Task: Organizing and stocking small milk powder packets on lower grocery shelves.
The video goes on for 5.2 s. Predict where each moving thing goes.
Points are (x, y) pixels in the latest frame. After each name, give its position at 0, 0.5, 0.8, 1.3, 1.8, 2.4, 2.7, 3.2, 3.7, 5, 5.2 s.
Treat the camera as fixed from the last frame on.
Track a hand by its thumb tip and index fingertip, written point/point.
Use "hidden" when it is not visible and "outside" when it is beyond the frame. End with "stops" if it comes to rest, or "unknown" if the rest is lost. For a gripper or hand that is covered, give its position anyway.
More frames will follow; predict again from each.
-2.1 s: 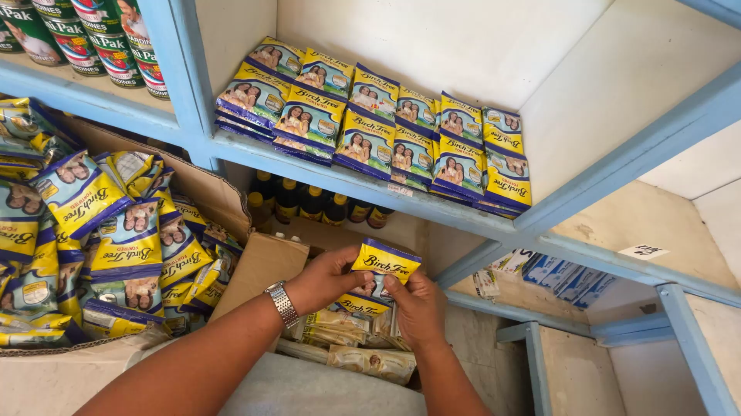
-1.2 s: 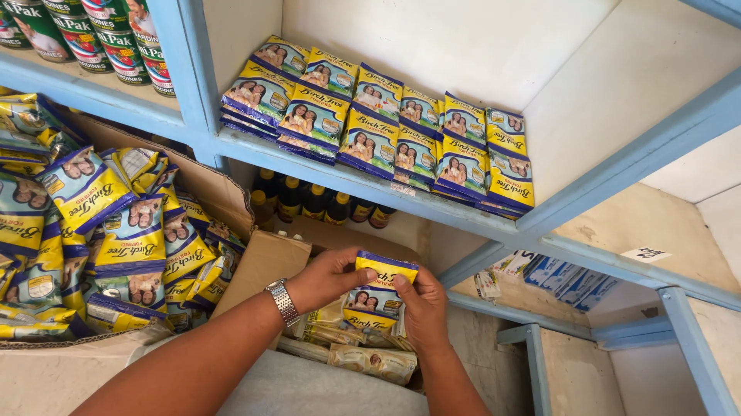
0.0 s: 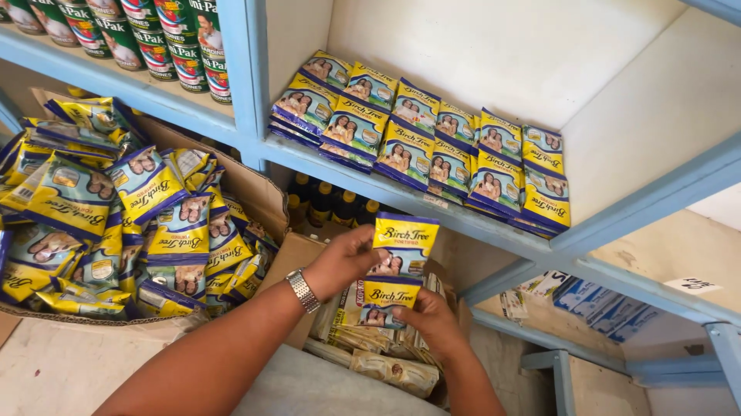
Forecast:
yellow Birch Tree twin milk sachet: (394, 275) (384, 258) (382, 253) (387, 243) (435, 167) (454, 144) (453, 147) (449, 150) (449, 156) (435, 150) (453, 147)
left hand: (386, 255)/(392, 247) (372, 244)/(379, 229) (367, 237)/(374, 224) (363, 225)/(367, 205) (421, 137)/(398, 90) (453, 111)/(458, 60) (452, 115)/(460, 89) (444, 119)/(451, 95) (445, 137)/(448, 132) (328, 274)/(338, 271) (320, 279)/(332, 277)
right hand: (395, 310)/(391, 293) (403, 293)/(396, 280) (397, 303)/(410, 266) (417, 302)/(419, 284) (451, 250)/(458, 237) (452, 209)/(462, 197) (450, 208)/(455, 199) (453, 210)/(456, 194) (457, 212)/(460, 198) (387, 202)/(384, 179) (390, 196)/(382, 174)

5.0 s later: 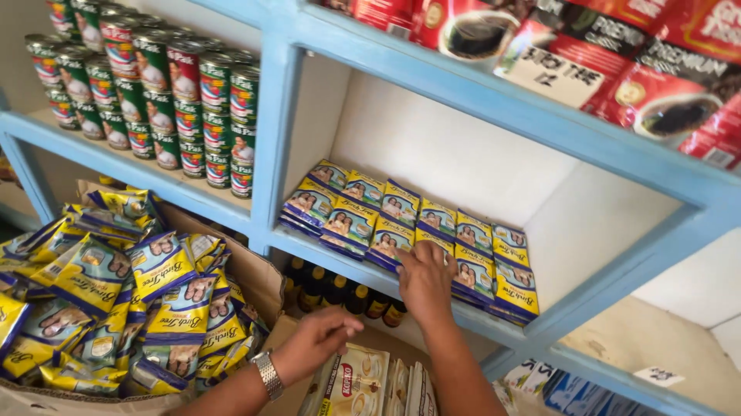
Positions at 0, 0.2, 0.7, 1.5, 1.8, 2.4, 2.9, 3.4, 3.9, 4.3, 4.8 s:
yellow Birch Tree twin milk sachet: (435, 231) (452, 229) stops
yellow Birch Tree twin milk sachet: (182, 320) (182, 320) (182, 320) (249, 320) (351, 333) (389, 352) (386, 362) (385, 376) (374, 350) (405, 348) (401, 323)
left hand: (351, 333)/(359, 330) (345, 335)/(355, 334) (370, 355)/(379, 351) (382, 390)/(393, 385) (343, 312)/(349, 303) (374, 340)/(386, 326) (381, 359)/(389, 343) (379, 357)/(380, 361) (350, 309)/(359, 314) (355, 314)/(360, 317) (359, 321)/(365, 316)
right hand: (399, 271)/(397, 252) (402, 266)/(395, 248) (355, 255)/(351, 249) (282, 321)/(267, 312) (394, 331)/(386, 318) (421, 392)/(409, 368) (392, 361)/(387, 348) (399, 357)/(394, 373) (390, 383)/(382, 370) (456, 352)/(445, 345) (402, 362)/(379, 344)

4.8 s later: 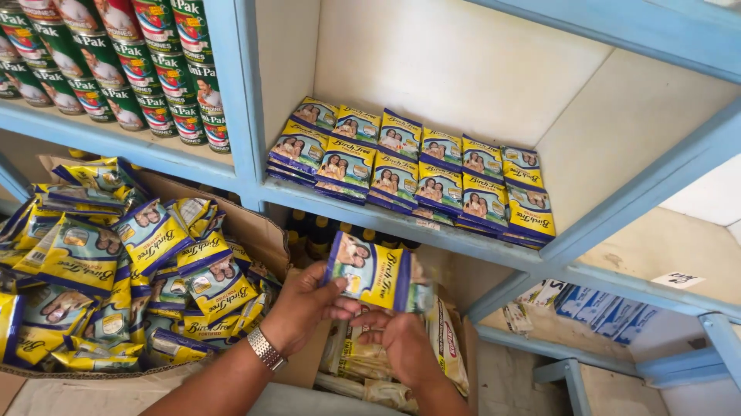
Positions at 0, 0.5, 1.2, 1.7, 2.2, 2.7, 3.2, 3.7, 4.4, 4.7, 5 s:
yellow Birch Tree twin milk sachet: (388, 280) (428, 304) (371, 321) (364, 330) (367, 342) (411, 322) (398, 301) (411, 281) (354, 167) (323, 110) (316, 92)
left hand: (344, 281)/(351, 274) (360, 332)/(371, 310) (363, 322)/(372, 312) (366, 318)/(371, 311) (368, 313)/(378, 314) (383, 339)/(390, 332) (368, 312)/(376, 302) (371, 310)/(378, 281) (309, 213)/(306, 196) (278, 157)/(274, 146) (275, 135)/(270, 131)
right hand: (392, 317)/(369, 300) (443, 306)/(451, 280) (386, 315)/(376, 308) (383, 318)/(376, 310) (409, 303)/(384, 306) (469, 284)/(445, 282) (423, 295)/(422, 279) (433, 273)/(434, 261) (371, 156)/(372, 153) (340, 99)/(342, 96) (332, 82)/(333, 79)

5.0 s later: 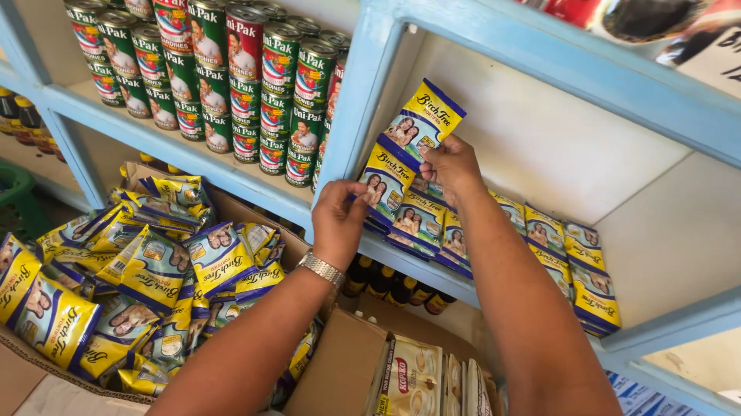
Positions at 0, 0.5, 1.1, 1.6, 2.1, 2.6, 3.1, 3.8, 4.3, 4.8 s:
yellow Birch Tree twin milk sachet: (401, 154) (397, 160) (394, 173) (383, 173) (375, 173) stops
yellow Birch Tree twin milk sachet: (221, 258) (221, 258) (221, 258) (221, 258) (216, 254) (223, 249) (350, 326) (441, 408) (438, 393) (422, 399)
left hand: (365, 195)/(361, 190) (367, 204)/(377, 193) (373, 211)/(387, 197) (321, 232)/(332, 224) (215, 305)/(224, 287) (216, 296)/(232, 267) (345, 317)/(351, 306) (420, 388)/(432, 370) (437, 397)/(441, 390) (435, 394)/(436, 387)
right hand: (421, 148)/(422, 146) (417, 157)/(418, 155) (386, 168)/(383, 154) (385, 160)/(382, 156) (393, 329)/(391, 318) (463, 408)/(461, 398) (429, 413)/(428, 383) (487, 398)/(483, 393) (481, 404)/(475, 371) (442, 396)/(441, 383)

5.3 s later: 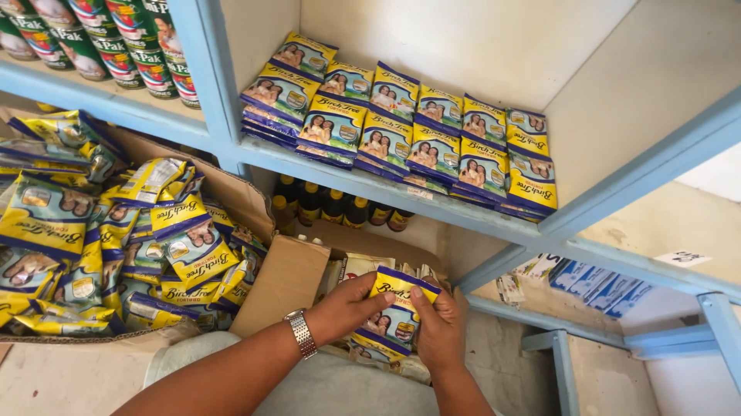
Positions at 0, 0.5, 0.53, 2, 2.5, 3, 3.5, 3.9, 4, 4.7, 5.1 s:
yellow Birch Tree twin milk sachet: (394, 314) (366, 294) (360, 291) (378, 300) (374, 310) (371, 310) (376, 315) (381, 315) (376, 318) (404, 291) (423, 282)
left hand: (392, 299)/(395, 297) (362, 257)/(369, 265) (358, 253)/(365, 260) (369, 267)/(381, 269) (371, 270)/(383, 272) (371, 267)/(381, 279) (382, 281)/(387, 292) (384, 281)/(395, 291) (383, 277)/(390, 293) (390, 301)/(389, 296) (387, 309)/(391, 289)
right hand: (415, 290)/(408, 290) (358, 332)/(356, 304) (355, 332)/(352, 308) (395, 304)/(390, 287) (391, 307)/(387, 286) (387, 314)/(382, 292) (422, 291)/(411, 287) (431, 287)/(418, 288) (427, 286)/(416, 284) (429, 286)/(428, 271) (450, 278)/(451, 263)

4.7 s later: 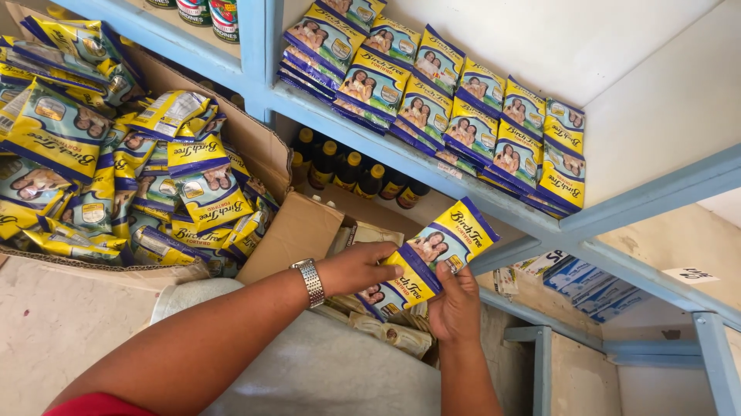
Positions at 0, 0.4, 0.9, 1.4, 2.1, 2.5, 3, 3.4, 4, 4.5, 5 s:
yellow Birch Tree twin milk sachet: (421, 266) (443, 259) (447, 257) (447, 257) (445, 248) (471, 169) (472, 49) (456, 50) (435, 71) (435, 88) (410, 80)
left hand: (401, 273)/(399, 269) (398, 281)/(404, 262) (396, 278)/(415, 236) (387, 282)/(417, 268) (384, 277)/(415, 262) (402, 226)/(427, 199) (410, 112)/(428, 91) (410, 101)/(426, 81) (405, 114)/(423, 92) (386, 148)/(401, 137) (369, 142)/(381, 133)
right hand: (443, 264)/(443, 250) (465, 260)/(467, 245) (468, 257)/(470, 245) (467, 254)/(469, 243) (477, 249)/(476, 240) (507, 165)/(506, 162) (510, 37)/(509, 38) (483, 41)/(484, 44) (441, 35)/(445, 26) (431, 48)/(438, 35) (403, 89)/(415, 57)

